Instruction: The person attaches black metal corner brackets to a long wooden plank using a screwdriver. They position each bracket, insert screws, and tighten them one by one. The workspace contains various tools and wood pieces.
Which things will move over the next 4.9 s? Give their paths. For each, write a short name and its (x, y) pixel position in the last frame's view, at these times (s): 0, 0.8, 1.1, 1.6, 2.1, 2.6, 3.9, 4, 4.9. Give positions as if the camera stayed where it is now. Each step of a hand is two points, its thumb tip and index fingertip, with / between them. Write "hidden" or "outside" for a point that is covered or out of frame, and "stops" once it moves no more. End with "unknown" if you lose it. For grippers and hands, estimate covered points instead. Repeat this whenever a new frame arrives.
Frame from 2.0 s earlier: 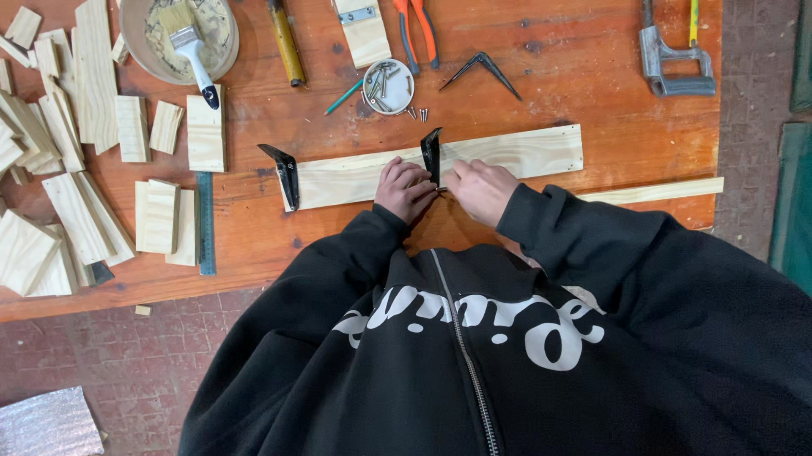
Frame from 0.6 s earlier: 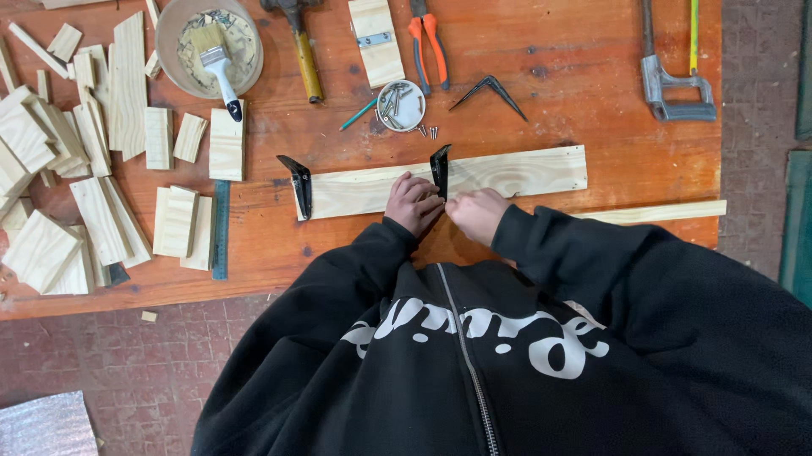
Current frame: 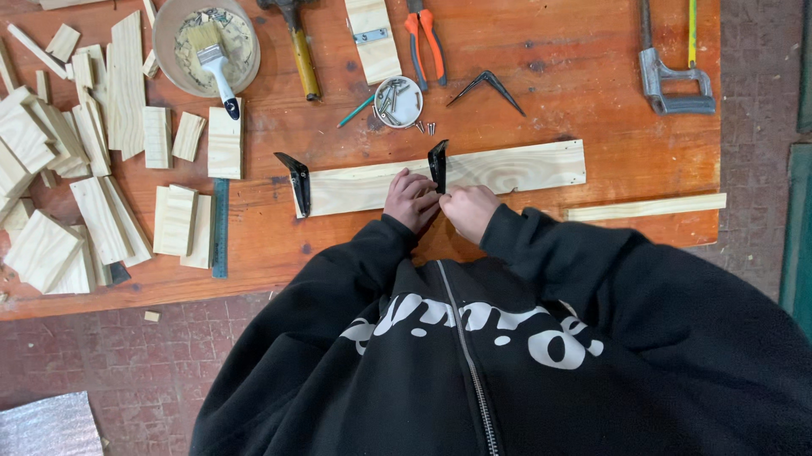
orange-handled screwdriver: (445, 195) (477, 213) (470, 218) stops
small silver screw: (433, 128) (433, 128) (433, 128) (433, 128) (433, 128) (430, 128) (441, 158) stops
left hand: (442, 200)/(441, 196) (445, 201)/(442, 185) (442, 202)/(441, 188) (423, 184)/(417, 169) (422, 182)/(415, 166) (420, 178)/(413, 165) (436, 182)/(428, 163) stops
right hand: (455, 211)/(451, 207) (488, 220)/(481, 207) (480, 222)/(476, 215) (475, 192)/(474, 189) (442, 130)/(440, 120) (430, 132)/(431, 124) (446, 158)/(440, 157) stops

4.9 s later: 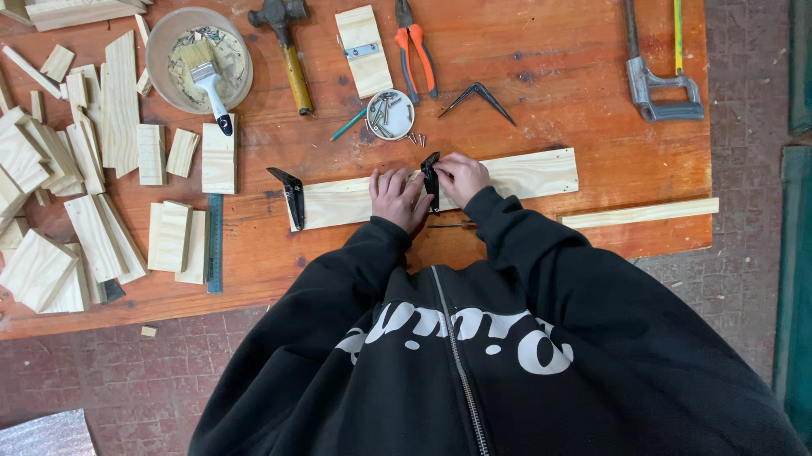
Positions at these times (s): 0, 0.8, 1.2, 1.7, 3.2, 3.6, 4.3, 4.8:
orange-handled screwdriver: (462, 225) (462, 225) (462, 225) (462, 225) (476, 224) (468, 180) (420, 173) (415, 177)
left hand: (430, 195)/(423, 176) (431, 193)/(422, 176) (431, 194)/(422, 176) (431, 194)/(422, 175) (417, 191)/(407, 179) (417, 191)/(401, 183) (400, 195)/(386, 187) (400, 196)/(387, 188)
right hand: (436, 171)/(434, 169) (435, 173)/(434, 169) (436, 173)/(438, 167) (436, 173)/(439, 169) (494, 233)/(494, 219) (464, 182)/(464, 170) (421, 176)/(416, 166) (415, 178)/(405, 170)

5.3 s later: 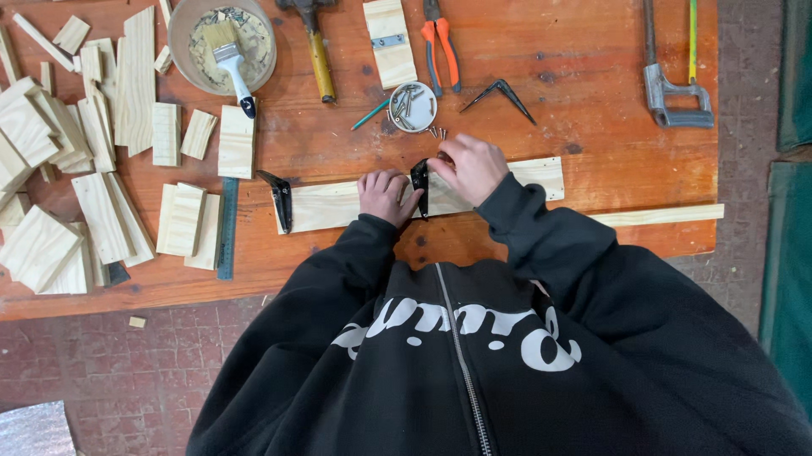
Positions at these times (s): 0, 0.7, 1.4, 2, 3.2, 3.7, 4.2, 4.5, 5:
orange-handled screwdriver: (438, 158) (437, 161) (432, 169) (431, 170) (425, 172) (425, 168) (427, 171) (432, 169) (434, 169)
right hand: (432, 163)/(441, 154) (433, 163)/(449, 159) (431, 171)/(436, 164) (440, 175)/(447, 164) (433, 180)/(439, 172) (426, 168)/(444, 167) (438, 178)/(438, 166) (450, 178)/(448, 166) (443, 167)/(460, 168)

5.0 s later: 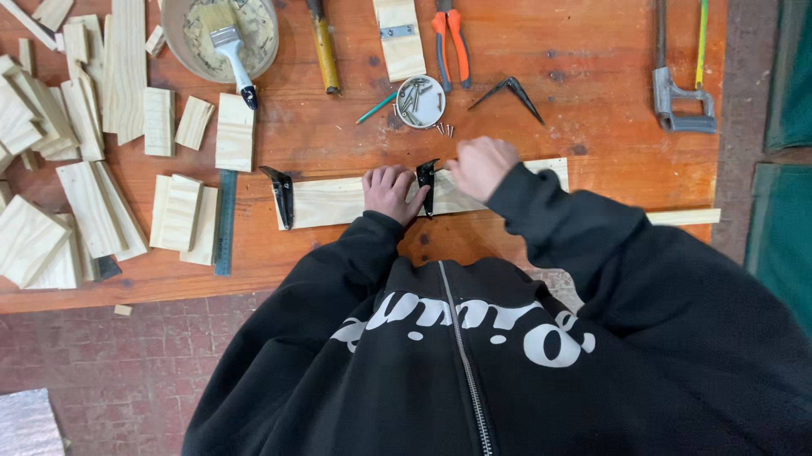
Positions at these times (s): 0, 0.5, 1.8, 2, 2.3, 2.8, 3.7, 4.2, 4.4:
orange-handled screwdriver: (444, 167) (468, 223) (448, 220) stops
small silver screw: (452, 130) (452, 130) (446, 129) (446, 128) (445, 172) (423, 179) stops
right hand: (453, 166)/(470, 166) (481, 229)/(478, 216) (446, 134)/(444, 126) (445, 131)/(445, 127) (443, 175)/(442, 171) (424, 178)/(421, 178) (425, 176)/(426, 176) (420, 181)/(416, 182) (419, 176)/(421, 176)

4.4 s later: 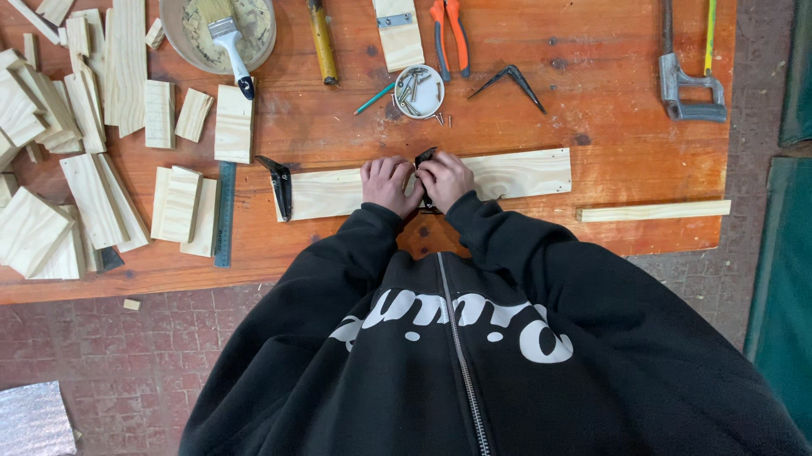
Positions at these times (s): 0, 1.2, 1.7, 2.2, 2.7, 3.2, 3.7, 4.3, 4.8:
orange-handled screwdriver: (440, 212) (468, 212) (465, 170) (445, 167) (434, 165) stops
right hand: (418, 168)/(421, 168) (486, 223)/(486, 209) (468, 177)/(471, 161) (447, 172)/(444, 158) (435, 169)/(433, 157) (433, 176)/(433, 170) (434, 164)/(447, 162) stops

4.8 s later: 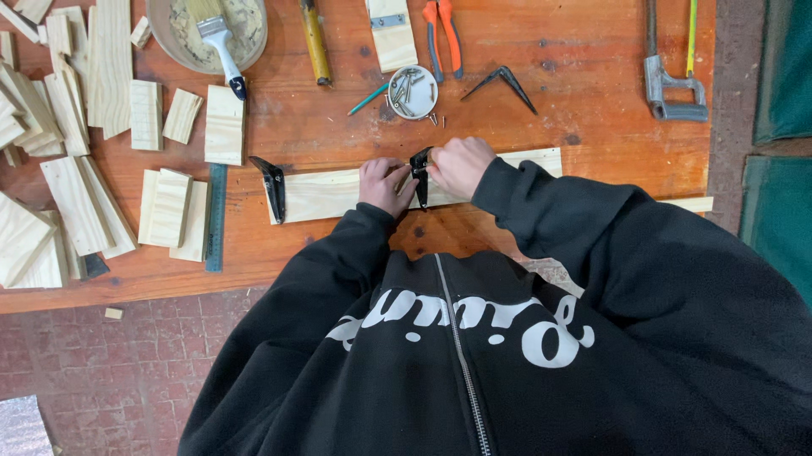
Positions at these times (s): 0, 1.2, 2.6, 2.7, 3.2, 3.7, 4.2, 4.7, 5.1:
orange-handled screwdriver: (429, 161) (425, 166) (425, 168) (423, 167) (419, 166) (429, 166) (439, 165) (490, 189) (508, 178)
left hand: (415, 180)/(409, 169) (411, 174)/(410, 172) (414, 180)/(409, 171) (414, 179)/(409, 170) (414, 179)/(409, 170) (412, 180)/(407, 171) (415, 175)/(410, 168) (418, 167)/(415, 168) (459, 187)/(456, 182)
right hand: (431, 168)/(443, 163) (436, 177)/(439, 175) (443, 182)/(440, 179) (442, 181)/(440, 174) (439, 172)/(437, 171) (426, 177)/(424, 173) (445, 179)/(449, 174) (494, 197)/(491, 185) (512, 190)/(512, 176)

